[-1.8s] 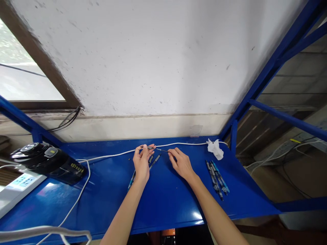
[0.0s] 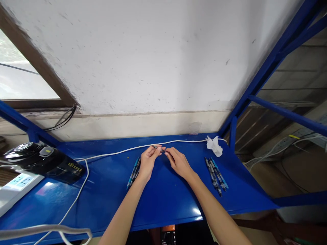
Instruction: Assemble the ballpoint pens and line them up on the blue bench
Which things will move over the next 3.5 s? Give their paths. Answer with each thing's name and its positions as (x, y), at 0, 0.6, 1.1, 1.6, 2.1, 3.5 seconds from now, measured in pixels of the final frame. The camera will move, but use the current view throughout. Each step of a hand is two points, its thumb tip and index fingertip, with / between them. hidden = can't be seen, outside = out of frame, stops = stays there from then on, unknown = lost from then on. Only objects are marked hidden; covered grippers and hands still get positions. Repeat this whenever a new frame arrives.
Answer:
black and grey ballpoint pen: (160, 149) (162, 151) (163, 150) (162, 149) (162, 149) (155, 156)
left hand: (161, 148)/(161, 146) (162, 148)/(163, 146) (162, 149)/(162, 146) (159, 148)/(159, 143) (159, 148)/(160, 146) (153, 146)/(157, 144)
right hand: (167, 155)/(163, 153) (167, 155)/(166, 154) (167, 154)/(166, 154) (168, 153)/(165, 154) (168, 153)/(164, 155) (156, 174)/(150, 166)

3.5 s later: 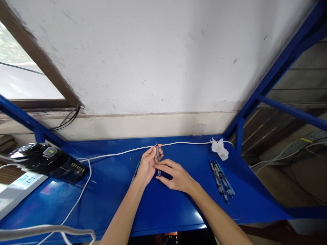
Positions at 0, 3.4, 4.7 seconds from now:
black and grey ballpoint pen: (158, 159) (159, 172) (159, 172)
black and grey ballpoint pen: (218, 181) (188, 163) (165, 150)
left hand: (156, 148)/(160, 146) (173, 214)/(180, 216) (163, 145)/(162, 144)
right hand: (159, 178)/(153, 169) (188, 159)/(184, 160) (169, 156)/(167, 159)

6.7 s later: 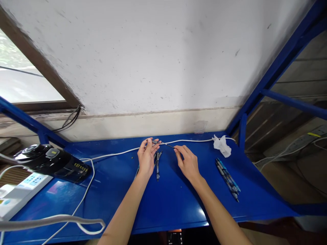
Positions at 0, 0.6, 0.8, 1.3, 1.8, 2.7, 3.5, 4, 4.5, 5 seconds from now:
black and grey ballpoint pen: (160, 144) (163, 145) (164, 146) (166, 147) (169, 148) (169, 147) (168, 148) (165, 149) (163, 153) (166, 154)
left hand: (151, 139)/(152, 139) (156, 140)/(158, 140) (158, 141)/(159, 141) (159, 142)/(160, 141) (167, 145)/(169, 144) (168, 147)/(168, 141) (167, 146)/(167, 142) (163, 144)/(164, 139) (162, 143)/(164, 140) (168, 147)/(168, 142)
right hand: (177, 150)/(173, 148) (175, 151)/(172, 149) (175, 152)/(172, 147) (174, 153)/(174, 150) (175, 153)/(171, 151) (174, 153)/(172, 154) (173, 153)/(169, 158) (168, 159)/(167, 154) (164, 172)/(159, 159) (162, 173)/(160, 164)

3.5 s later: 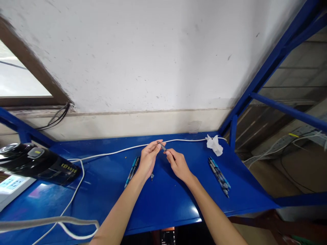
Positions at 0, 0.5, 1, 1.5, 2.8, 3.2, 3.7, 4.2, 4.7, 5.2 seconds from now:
black and grey ballpoint pen: (162, 147) (160, 147) (158, 152) (160, 153) (160, 154) (159, 155) (158, 161) (156, 161) (158, 165) (157, 164)
left hand: (161, 145)/(161, 141) (158, 143)/(159, 138) (157, 142)/(159, 139) (162, 146)/(162, 141) (161, 146)/(163, 143) (162, 146)/(164, 143) (150, 140)/(150, 138) (153, 148)/(156, 145) (157, 151)/(158, 147) (157, 146)/(159, 142)
right hand: (168, 152)/(164, 156) (163, 158)/(162, 153) (158, 170)/(153, 158) (156, 172)/(154, 163) (155, 173)/(152, 162) (154, 176)/(152, 163) (154, 176)/(153, 167) (152, 180)/(149, 168) (156, 173)/(157, 165) (217, 179)/(220, 179)

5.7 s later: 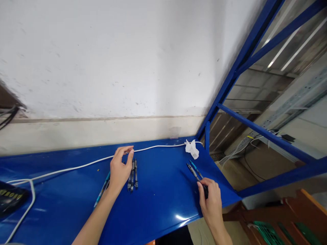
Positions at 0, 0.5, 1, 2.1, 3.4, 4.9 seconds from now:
black and grey ballpoint pen: (198, 178) (146, 147) (138, 155) (141, 156) (127, 153) (141, 153)
left hand: (133, 151)/(134, 148) (135, 151)/(137, 145) (134, 150)/(136, 149) (137, 151)/(133, 156) (118, 146)/(119, 148) (137, 152)/(139, 147)
right hand: (199, 185)/(199, 183) (150, 154)/(148, 155) (143, 160)/(139, 163) (144, 160)/(143, 160) (148, 157)/(144, 156) (145, 159)/(144, 161)

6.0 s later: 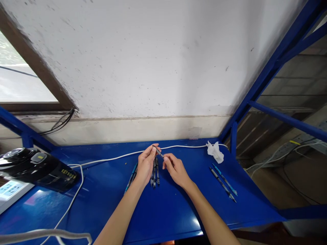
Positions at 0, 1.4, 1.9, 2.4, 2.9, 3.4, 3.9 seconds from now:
black and grey ballpoint pen: (159, 153) (155, 159) (156, 159) (160, 169) stops
light blue ballpoint pen: (225, 180) (225, 180) (225, 180) (225, 180) (225, 180) (225, 180) (220, 173)
left hand: (156, 148)/(158, 145) (154, 149)/(159, 145) (155, 148)/(160, 144) (141, 143)/(144, 140) (145, 145)/(146, 144) (149, 147)/(147, 147) (149, 147)/(149, 147)
right hand: (164, 159)/(162, 161) (157, 179)/(150, 171) (157, 179)/(150, 172) (158, 185)/(158, 175) (182, 164)/(180, 163) (212, 174)/(214, 175) (219, 179)/(219, 175)

